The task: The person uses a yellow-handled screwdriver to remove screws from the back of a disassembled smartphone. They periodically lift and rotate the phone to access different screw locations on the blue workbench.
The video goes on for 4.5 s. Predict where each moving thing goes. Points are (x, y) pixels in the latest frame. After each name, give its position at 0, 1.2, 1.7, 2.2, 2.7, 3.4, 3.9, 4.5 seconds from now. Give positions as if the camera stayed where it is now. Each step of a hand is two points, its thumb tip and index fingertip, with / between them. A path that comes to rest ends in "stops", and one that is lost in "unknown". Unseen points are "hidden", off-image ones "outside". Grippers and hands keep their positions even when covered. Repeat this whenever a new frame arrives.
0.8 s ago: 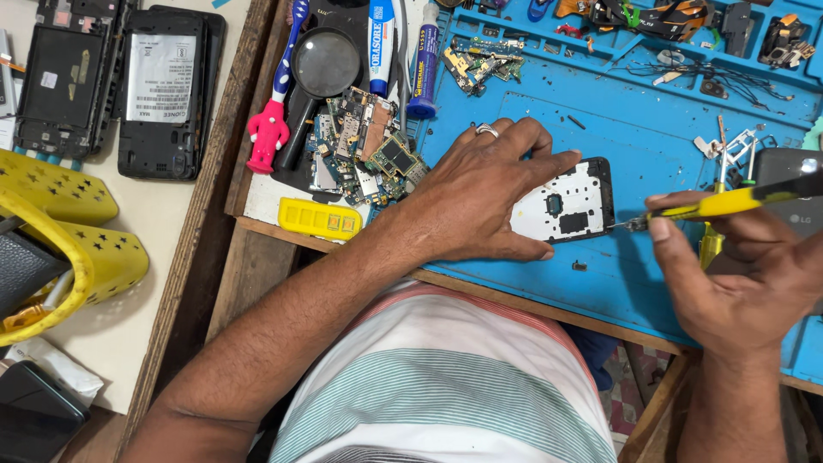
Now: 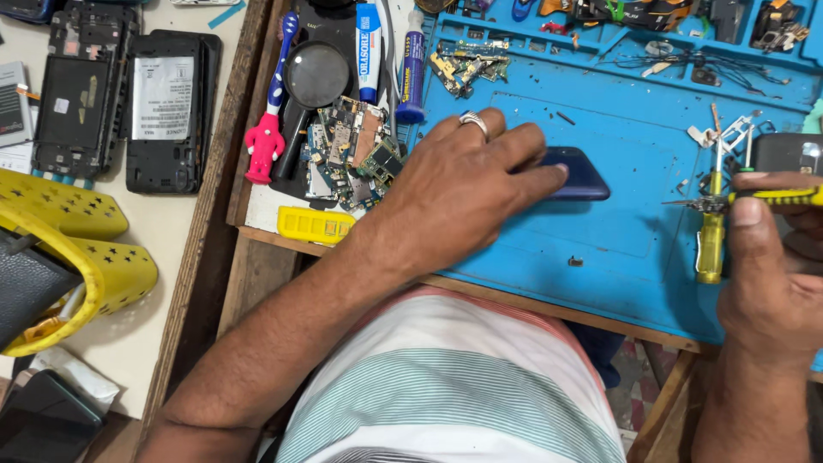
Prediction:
disassembled blue smartphone with silver plate: (553, 175) (569, 206) (567, 214) (550, 184) (528, 210) stops
yellow and black screwdriver: (778, 197) (702, 162) (699, 165) (718, 171) (724, 166) (707, 167) stops
left hand: (519, 196)/(560, 177) (559, 211)/(569, 174) (557, 217)/(564, 186) (537, 176)/(542, 150) (531, 208)/(537, 162) stops
right hand: (742, 212)/(745, 208) (660, 192)/(665, 178) (646, 197)/(660, 202) (658, 197)/(677, 202) (685, 207)/(753, 172) (659, 204)/(793, 167) (664, 205)/(798, 169) (655, 194)/(799, 154)

